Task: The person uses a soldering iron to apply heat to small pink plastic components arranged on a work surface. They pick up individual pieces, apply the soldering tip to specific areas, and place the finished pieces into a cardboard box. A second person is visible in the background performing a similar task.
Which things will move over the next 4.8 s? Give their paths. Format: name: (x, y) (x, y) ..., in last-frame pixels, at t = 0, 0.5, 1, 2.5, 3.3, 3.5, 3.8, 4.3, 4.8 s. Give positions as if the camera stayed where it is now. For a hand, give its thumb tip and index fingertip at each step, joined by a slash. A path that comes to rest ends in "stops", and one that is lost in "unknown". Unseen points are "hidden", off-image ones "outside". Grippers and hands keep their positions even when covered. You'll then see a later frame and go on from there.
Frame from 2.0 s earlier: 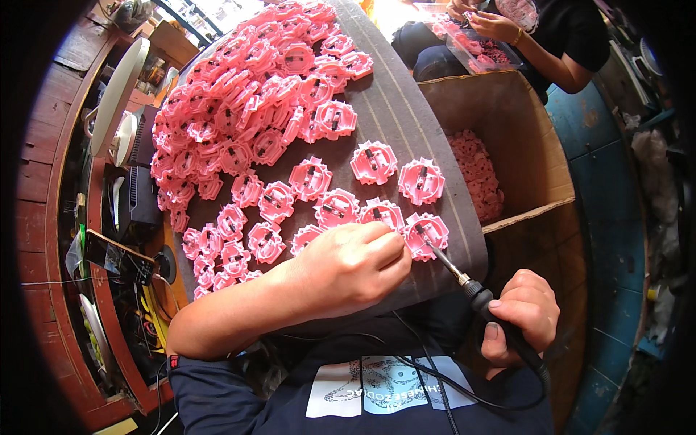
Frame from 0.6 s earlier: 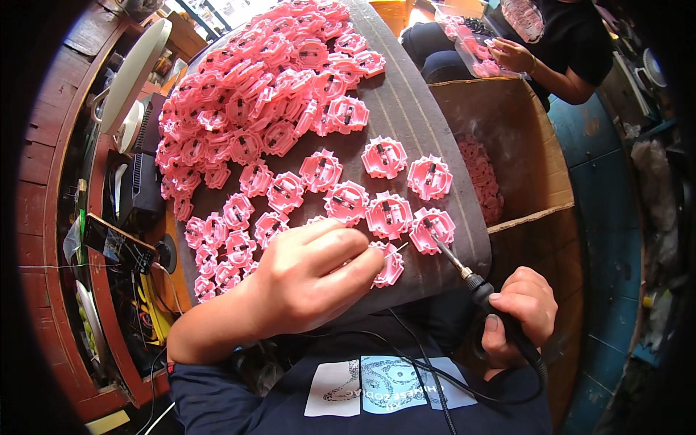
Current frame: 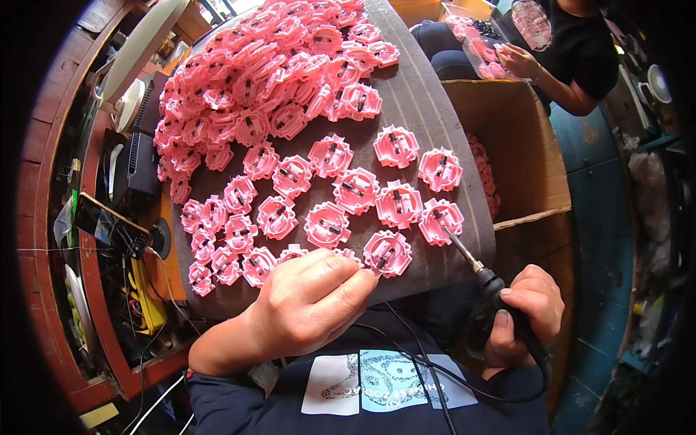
black-handled soldering iron: (492, 285) (466, 270) (461, 265) (457, 254) (459, 263) (455, 265) (452, 263) (451, 264) (463, 280)
thin solder wire: (380, 274) (399, 226) (400, 219) (402, 203) (393, 218) (393, 218) (392, 218) (391, 218) (379, 244)
left hand: (357, 294)/(371, 276) (374, 253)/(386, 234) (376, 248)/(388, 228) (380, 235)/(393, 211) (374, 240)/(380, 228) (373, 243)/(377, 231) (373, 243)/(378, 230) (370, 240)/(376, 227) (359, 267)/(367, 252)
right hand: (491, 309)/(506, 292) (462, 299)/(479, 278) (458, 292)/(473, 272) (455, 282)/(468, 257) (457, 293)/(472, 270) (453, 293)/(465, 272) (451, 290)/(462, 270) (452, 291)/(462, 269) (461, 310)/(474, 288)

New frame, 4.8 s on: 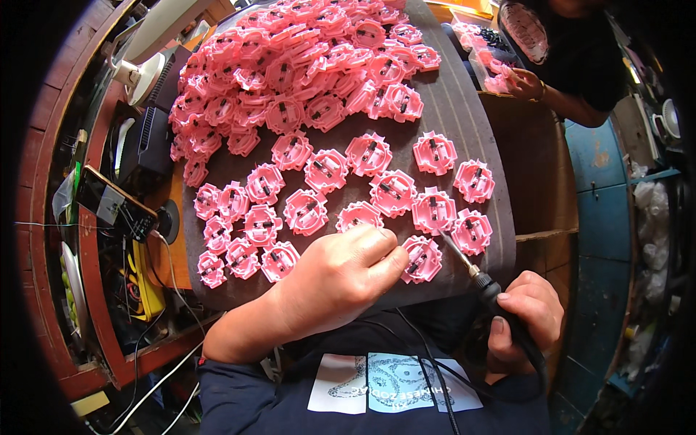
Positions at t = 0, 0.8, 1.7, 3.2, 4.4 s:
black-handled soldering iron: (489, 290) (471, 304) (476, 313) (467, 314) (465, 313)
thin solder wire: (410, 249) (407, 258) (413, 265) (399, 266) (403, 261)
left hand: (387, 270)/(399, 256) (379, 275)/(392, 263) (387, 282)/(399, 271) (376, 284)/(385, 272) (379, 278)/(389, 266)
right hand: (485, 319)/(500, 298) (470, 329)/(483, 310) (475, 339)/(488, 321) (464, 341)/(478, 323) (465, 338)/(476, 320)

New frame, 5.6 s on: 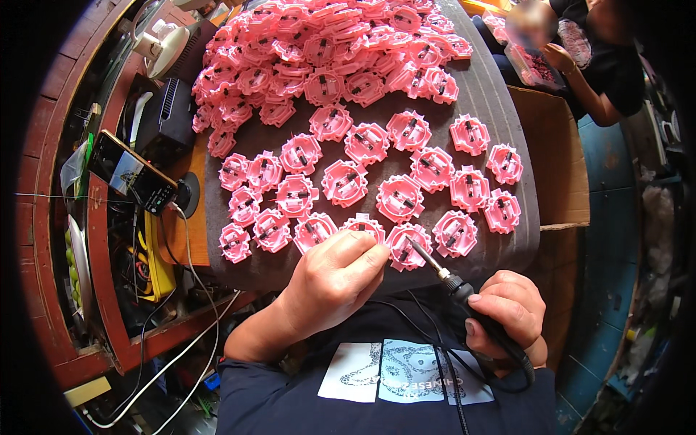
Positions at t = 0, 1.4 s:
thin solder wire: (393, 245) (406, 251)

